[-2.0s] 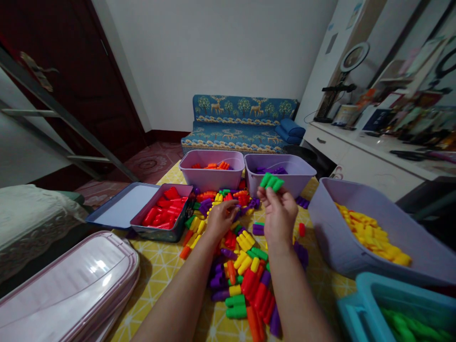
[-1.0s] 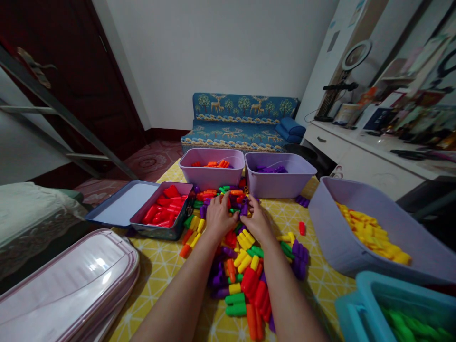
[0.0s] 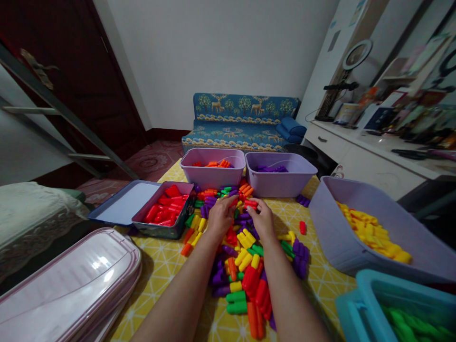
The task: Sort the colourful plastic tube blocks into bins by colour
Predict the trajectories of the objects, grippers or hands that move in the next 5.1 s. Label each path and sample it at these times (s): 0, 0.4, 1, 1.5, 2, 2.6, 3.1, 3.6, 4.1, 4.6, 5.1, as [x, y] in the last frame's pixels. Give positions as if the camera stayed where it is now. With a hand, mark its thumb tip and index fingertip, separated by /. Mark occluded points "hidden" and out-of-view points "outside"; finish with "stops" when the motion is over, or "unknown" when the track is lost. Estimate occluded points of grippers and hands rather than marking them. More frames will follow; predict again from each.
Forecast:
red tube block: [234, 202] [211, 183] hidden hidden hidden hidden hidden hidden hidden hidden hidden
red tube block: [251, 203] [253, 205] [250, 201] [243, 201] [176, 181] hidden hidden hidden hidden hidden hidden
yellow tube block: hidden hidden hidden hidden hidden hidden hidden [238, 215] [240, 206] [338, 196] [360, 204]
yellow tube block: hidden hidden hidden hidden hidden hidden hidden hidden [224, 196] [231, 202] [230, 203]
left hand: [233, 207]/[239, 196] [209, 183]/[208, 175] [224, 190]/[224, 184] [241, 205]/[241, 200] [173, 184]/[178, 180] [220, 201]/[212, 192] [237, 197]/[235, 192] [234, 222]/[232, 214] [232, 191]/[230, 199] [235, 195]/[232, 204] [235, 196]/[232, 204]
right hand: [248, 207]/[248, 200] [252, 206]/[250, 201] [249, 203]/[249, 198] [242, 207]/[242, 197] [241, 206]/[243, 199] [251, 203]/[248, 201] [254, 204]/[252, 202] [241, 222]/[241, 212] [234, 209]/[238, 205] [324, 194]/[329, 195] [365, 212]/[347, 190]

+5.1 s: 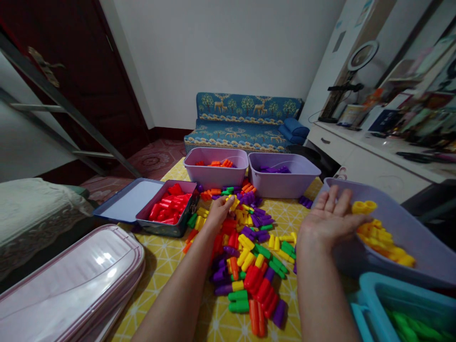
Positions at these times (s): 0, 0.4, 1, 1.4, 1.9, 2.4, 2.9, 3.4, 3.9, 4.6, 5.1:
yellow tube block: [233, 202] [234, 202] [243, 206] [341, 191] hidden hidden hidden hidden hidden hidden hidden
yellow tube block: hidden hidden hidden hidden hidden hidden [251, 204] [247, 209] [244, 200] [369, 213] hidden
purple tube block: hidden hidden hidden hidden hidden [255, 211] [262, 206] hidden hidden hidden hidden
left hand: [238, 196]/[234, 204] [234, 193]/[232, 205] [241, 202]/[240, 201] [246, 208]/[244, 203] [246, 217]/[240, 193] [247, 218]/[251, 202] [249, 214]/[249, 196] [245, 210]/[246, 204] [246, 205]/[245, 196] [241, 205]/[244, 202] [224, 199]/[223, 190]
right hand: [370, 214]/[352, 192] [290, 190]/[280, 187] [243, 208]/[245, 205] [338, 191]/[330, 188] [289, 192]/[286, 190] [249, 221]/[248, 203] [252, 207]/[252, 201] [251, 213]/[247, 204] [246, 204]/[246, 202] [359, 206]/[358, 202] [260, 203]/[264, 196]

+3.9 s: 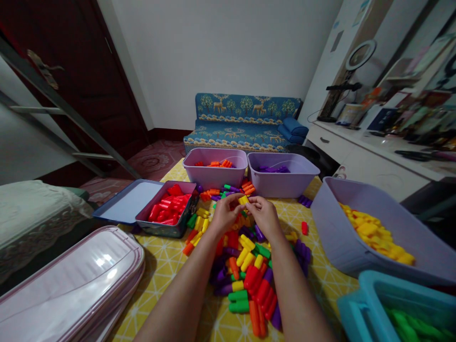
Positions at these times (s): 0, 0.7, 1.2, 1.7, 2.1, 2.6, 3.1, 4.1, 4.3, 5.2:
yellow tube block: [244, 200] [367, 212] hidden hidden hidden hidden hidden hidden hidden hidden
purple tube blocks: hidden hidden hidden hidden [245, 203] [246, 205] [243, 201] [260, 184] [275, 167] hidden
left hand: [246, 205]/[245, 196] [240, 206]/[243, 202] [223, 199]/[223, 190] [234, 218]/[241, 197] [246, 217]/[242, 197] [240, 209]/[242, 199] [244, 211]/[243, 196] [241, 206]/[242, 198] [239, 206]/[241, 196] [236, 212]/[236, 194]
right hand: [246, 204]/[245, 202] [358, 205]/[357, 201] [259, 203]/[264, 196] [255, 215]/[254, 201] [252, 218]/[250, 200] [245, 209]/[245, 199] [244, 205]/[246, 199] [263, 183]/[266, 179] [270, 170]/[276, 166] [240, 210]/[241, 197]

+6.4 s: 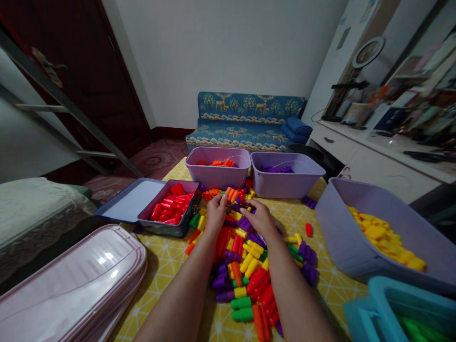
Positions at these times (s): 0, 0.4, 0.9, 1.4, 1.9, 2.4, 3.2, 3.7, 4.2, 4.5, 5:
orange tube block: [232, 195] [231, 164] [229, 163] hidden hidden hidden hidden hidden hidden hidden hidden
purple tube block: hidden hidden hidden hidden hidden hidden [244, 206] [228, 205] [229, 208] [224, 203] [228, 204]
yellow tube block: hidden hidden hidden hidden hidden hidden hidden hidden [244, 205] [305, 184] [362, 202]
left hand: [227, 194]/[230, 202] [229, 164]/[229, 170] [221, 161]/[227, 162] [236, 197]/[227, 186] [245, 211]/[249, 196] [229, 203]/[230, 195] [244, 223]/[241, 196] [241, 211]/[235, 195] [242, 212]/[236, 199] [238, 203]/[234, 204] [240, 207]/[229, 192]
right hand: [242, 209]/[241, 203] [242, 209]/[241, 205] [242, 211]/[241, 200] [245, 210]/[250, 193] [246, 215]/[250, 192] [256, 197]/[253, 197] unknown

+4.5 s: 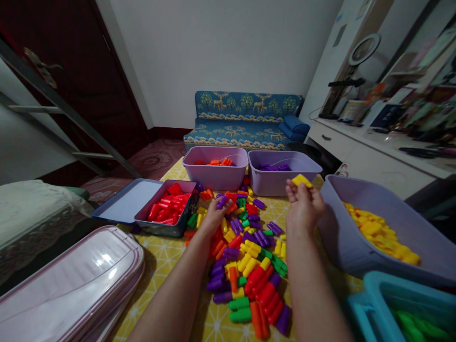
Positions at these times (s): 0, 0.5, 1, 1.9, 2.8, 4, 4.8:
yellow tube block: [301, 181] [357, 198] hidden hidden hidden hidden hidden
green tube block: hidden hidden hidden [240, 204] [292, 174] hidden hidden
left hand: [235, 202]/[232, 202] [238, 206]/[227, 191] [238, 209]/[228, 188] [239, 211]/[239, 203] [240, 208]/[240, 205] [241, 217]/[242, 199] [240, 203]/[242, 194]
right hand: [301, 183]/[302, 184] [366, 208]/[353, 182] [248, 203]/[254, 193] [240, 206]/[239, 199] [296, 175]/[294, 174] [243, 212]/[241, 201] [242, 206]/[246, 200]

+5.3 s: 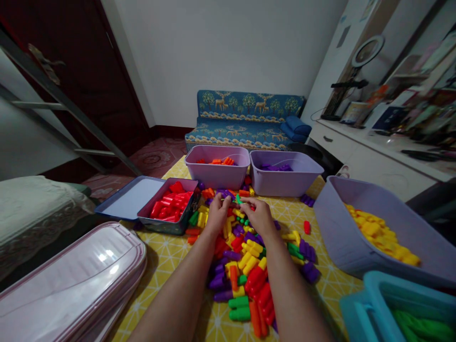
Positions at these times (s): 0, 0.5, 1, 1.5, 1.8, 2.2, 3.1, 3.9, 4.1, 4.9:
purple tube block: hidden hidden hidden [250, 203] [251, 189] hidden hidden hidden hidden hidden
purple tube block: hidden hidden hidden hidden hidden hidden [239, 202] [240, 200] [264, 173] hidden
left hand: [232, 197]/[232, 201] [229, 197]/[230, 205] [233, 201]/[231, 208] [234, 200]/[235, 197] [232, 203]/[235, 198] [232, 204]/[235, 198] [236, 207]/[239, 198] [240, 205]/[243, 195] [237, 203]/[240, 196] [237, 206]/[242, 203]
right hand: [242, 204]/[239, 199] [254, 210]/[254, 205] [243, 220]/[238, 202] [247, 207]/[245, 201] [249, 191]/[250, 180] [268, 174]/[272, 172] [239, 209]/[241, 197] [246, 196]/[243, 191] [267, 173]/[268, 168] [295, 197]/[307, 189]

